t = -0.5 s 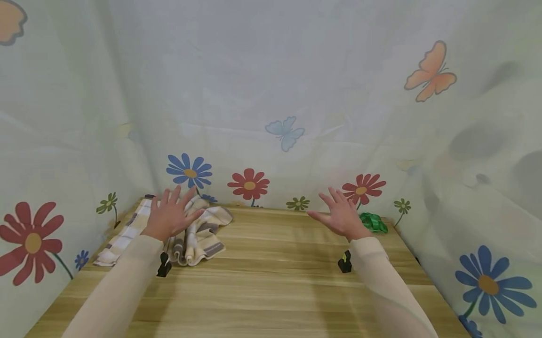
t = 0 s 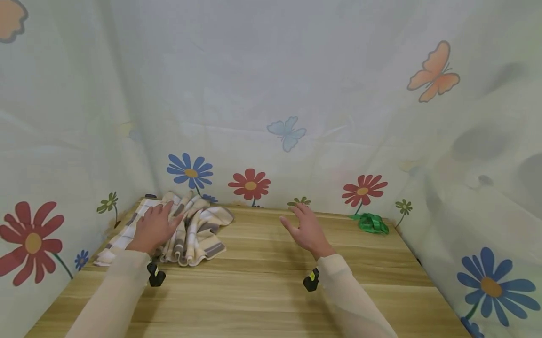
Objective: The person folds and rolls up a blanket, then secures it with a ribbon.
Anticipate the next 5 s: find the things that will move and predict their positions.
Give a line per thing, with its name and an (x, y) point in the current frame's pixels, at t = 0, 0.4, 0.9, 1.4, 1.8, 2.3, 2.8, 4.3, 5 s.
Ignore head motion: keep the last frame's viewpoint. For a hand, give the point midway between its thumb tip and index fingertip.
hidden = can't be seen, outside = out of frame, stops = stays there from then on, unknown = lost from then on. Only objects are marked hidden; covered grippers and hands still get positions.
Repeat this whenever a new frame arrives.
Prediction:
beige and brown plaid blanket: (178, 233) (178, 233) (178, 233) (178, 233) (171, 228) (170, 228) (167, 228) (176, 229) (201, 241)
left hand: (176, 207) (155, 213) (131, 223) (129, 228) (130, 228) (128, 231) (126, 232) (132, 228) (131, 232)
right hand: (280, 212) (257, 219) (229, 229) (216, 229) (208, 229) (209, 226) (204, 226) (223, 233) (294, 260)

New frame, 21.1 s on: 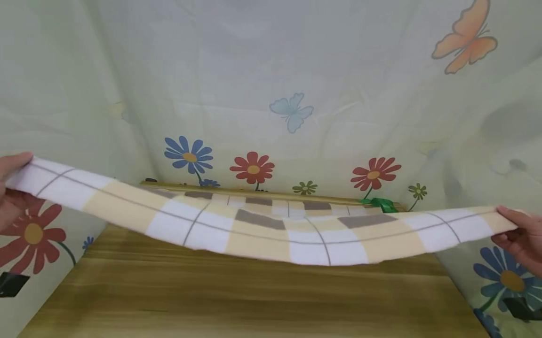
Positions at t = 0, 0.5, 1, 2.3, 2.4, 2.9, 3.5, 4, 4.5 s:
beige and brown plaid blanket: hidden (263, 265) (261, 262) (261, 247) (261, 243) (259, 235) (260, 237) (261, 236) (263, 232)

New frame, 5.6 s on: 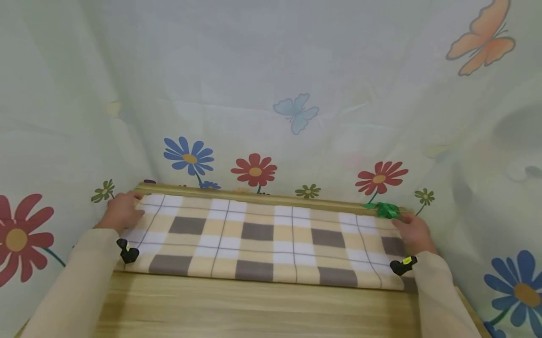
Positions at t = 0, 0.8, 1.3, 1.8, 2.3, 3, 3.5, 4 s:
beige and brown plaid blanket: (264, 239) (262, 239) (259, 240) (257, 240) (253, 240) stops

